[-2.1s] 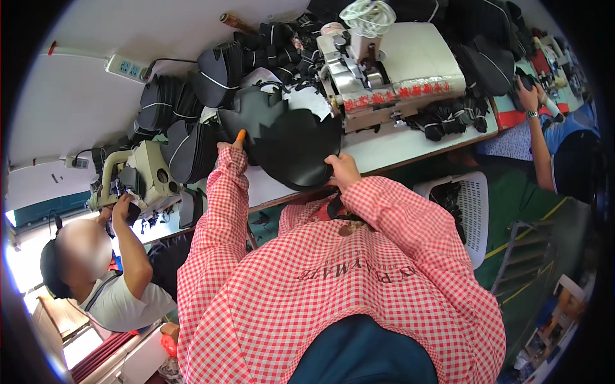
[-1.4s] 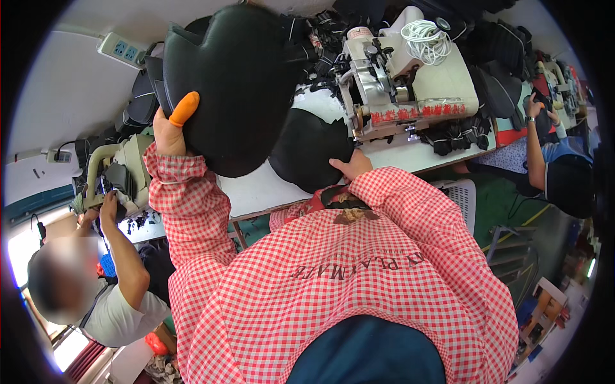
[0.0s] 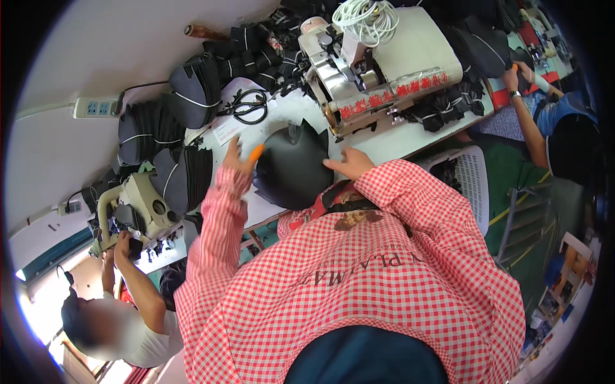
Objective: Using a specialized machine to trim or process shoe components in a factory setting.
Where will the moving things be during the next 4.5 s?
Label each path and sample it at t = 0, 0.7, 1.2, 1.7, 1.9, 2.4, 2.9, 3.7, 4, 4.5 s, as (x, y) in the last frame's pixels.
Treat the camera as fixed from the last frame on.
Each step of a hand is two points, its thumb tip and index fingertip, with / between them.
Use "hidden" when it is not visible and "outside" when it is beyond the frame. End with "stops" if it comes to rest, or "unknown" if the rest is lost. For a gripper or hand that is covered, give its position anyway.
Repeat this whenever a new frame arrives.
black leather shoe upper: hidden (296, 147) (375, 127) (371, 126) (440, 50) (432, 51) (432, 51) (432, 51) (432, 51) hidden
black leather shoe upper: hidden hidden hidden hidden (298, 146) (355, 151) (366, 129) (440, 56) (440, 56) hidden
black leather shoe upper: hidden hidden hidden hidden hidden hidden hidden (366, 144) (362, 129) (436, 52)
left hand: (263, 156)/(243, 142) (282, 133)/(262, 119) (344, 107)/(346, 102) (336, 91)/(332, 94) (280, 122)/(271, 114) (357, 135)/(354, 134) (340, 90)/(332, 94) (355, 125)/(354, 123) (333, 93)/(326, 95) (273, 135)/(261, 125)
right hand: (323, 164)/(339, 156) (385, 158)/(381, 150) (396, 130)/(383, 122) (384, 144)/(371, 144) (447, 81)/(439, 67) (398, 146)/(377, 124) (391, 124)/(381, 127) (396, 144)/(377, 126) (382, 109)/(375, 107) (459, 71)/(454, 56)

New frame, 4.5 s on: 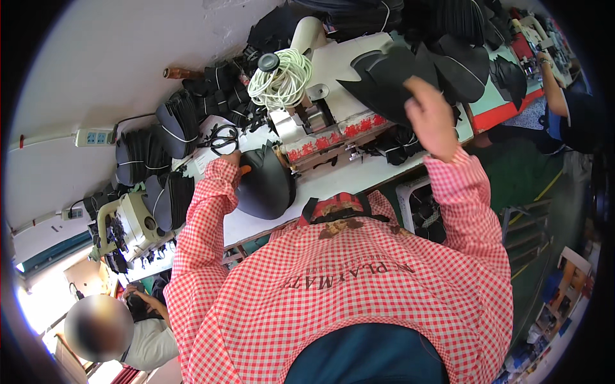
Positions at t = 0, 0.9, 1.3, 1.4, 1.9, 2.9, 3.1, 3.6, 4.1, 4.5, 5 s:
black leather shoe upper: (264, 180) (328, 163) (397, 86) (403, 90) (403, 90) hidden hidden hidden hidden hidden hidden
black leather shoe upper: hidden hidden (264, 180) (265, 180) (325, 163) (401, 92) (401, 92) (401, 92) (401, 92) hidden hidden
black leather shoe upper: hidden hidden hidden hidden hidden (266, 180) (271, 190) (321, 161) (432, 66) (413, 91) (413, 91)
black leather shoe upper: hidden hidden hidden hidden hidden hidden hidden hidden (261, 178) (323, 163) (339, 152)
left hand: (245, 166)/(236, 156) (300, 128)/(297, 131) (246, 161)/(236, 152) (252, 164)/(244, 159) (297, 128)/(293, 130) (251, 171)/(234, 163) (274, 195)/(273, 182) (290, 132)/(285, 131) (240, 163)/(230, 154) (295, 154)/(298, 153) (273, 128)/(265, 128)
right hand: (413, 107)/(410, 89) (343, 163)/(338, 164) (411, 111)/(410, 93) (373, 149)/(367, 126) (343, 146)/(338, 145) (348, 171)/(342, 152) (344, 185)/(332, 156) (333, 149)/(332, 144) (431, 103)/(427, 87) (342, 169)/(332, 157) (360, 161)/(356, 157)

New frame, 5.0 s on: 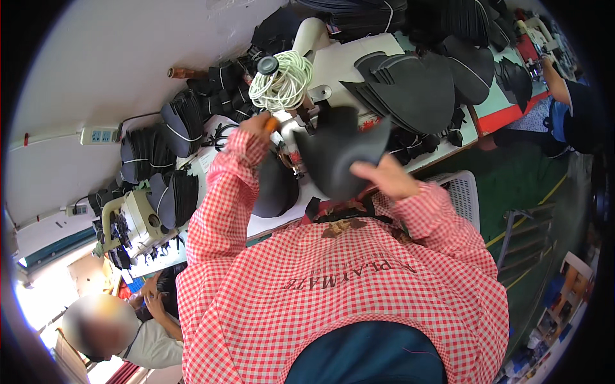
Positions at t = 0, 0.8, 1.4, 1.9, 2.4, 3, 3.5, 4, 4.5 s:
black leather shoe upper: (340, 154) (414, 95) (414, 95) hidden hidden hidden hidden hidden hidden
black leather shoe upper: hidden (304, 200) (327, 165) (413, 93) (413, 93) (413, 93) hidden hidden hidden
black leather shoe upper: hidden hidden hidden (268, 178) (320, 165) (327, 165) (407, 95) stops
black leather shoe upper: hidden hidden hidden hidden hidden hidden (270, 179) (328, 166) (445, 68)
left hand: (275, 129)/(267, 128) (298, 188)/(301, 187) (302, 128)/(301, 132) (251, 166)/(244, 153) (291, 136)/(288, 139) (300, 130)/(299, 136) (253, 164)/(248, 155) (292, 134)/(291, 131) (247, 161)/(238, 150)
right hand: (361, 163)/(358, 159) (345, 191)/(326, 156) (341, 174)/(334, 174) (376, 160)/(371, 133) (339, 157)/(334, 154) (344, 173)/(337, 173) (374, 155)/(368, 132) (344, 143)/(341, 143) (438, 109)/(436, 91)

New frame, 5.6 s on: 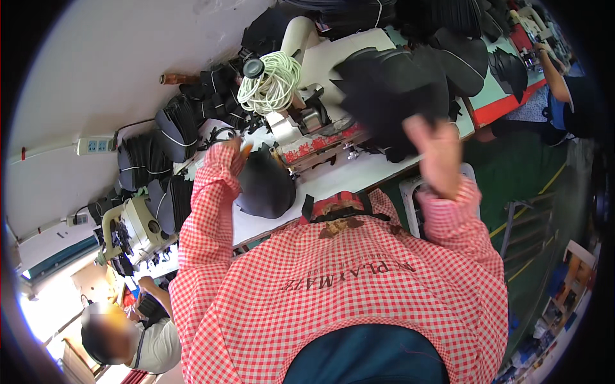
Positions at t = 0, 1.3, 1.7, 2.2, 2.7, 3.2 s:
black leather shoe upper: (386, 104) (401, 93) (401, 93) (401, 93) (401, 93) hidden
black leather shoe upper: (264, 179) (279, 183) (283, 201) (324, 161) (421, 74) (414, 90)
black leather shoe upper: hidden hidden (255, 167) (258, 173) (260, 176) (323, 164)
left hand: (253, 148)/(245, 139) (258, 183)/(246, 173) (281, 203)/(282, 197) (293, 132)/(289, 132) (235, 150)/(230, 142) (293, 157)/(295, 156)
right hand: (414, 126)/(406, 118) (342, 190)/(334, 171) (337, 197)/(325, 165) (339, 150)/(335, 148) (431, 115)/(429, 92) (339, 166)/(331, 156)

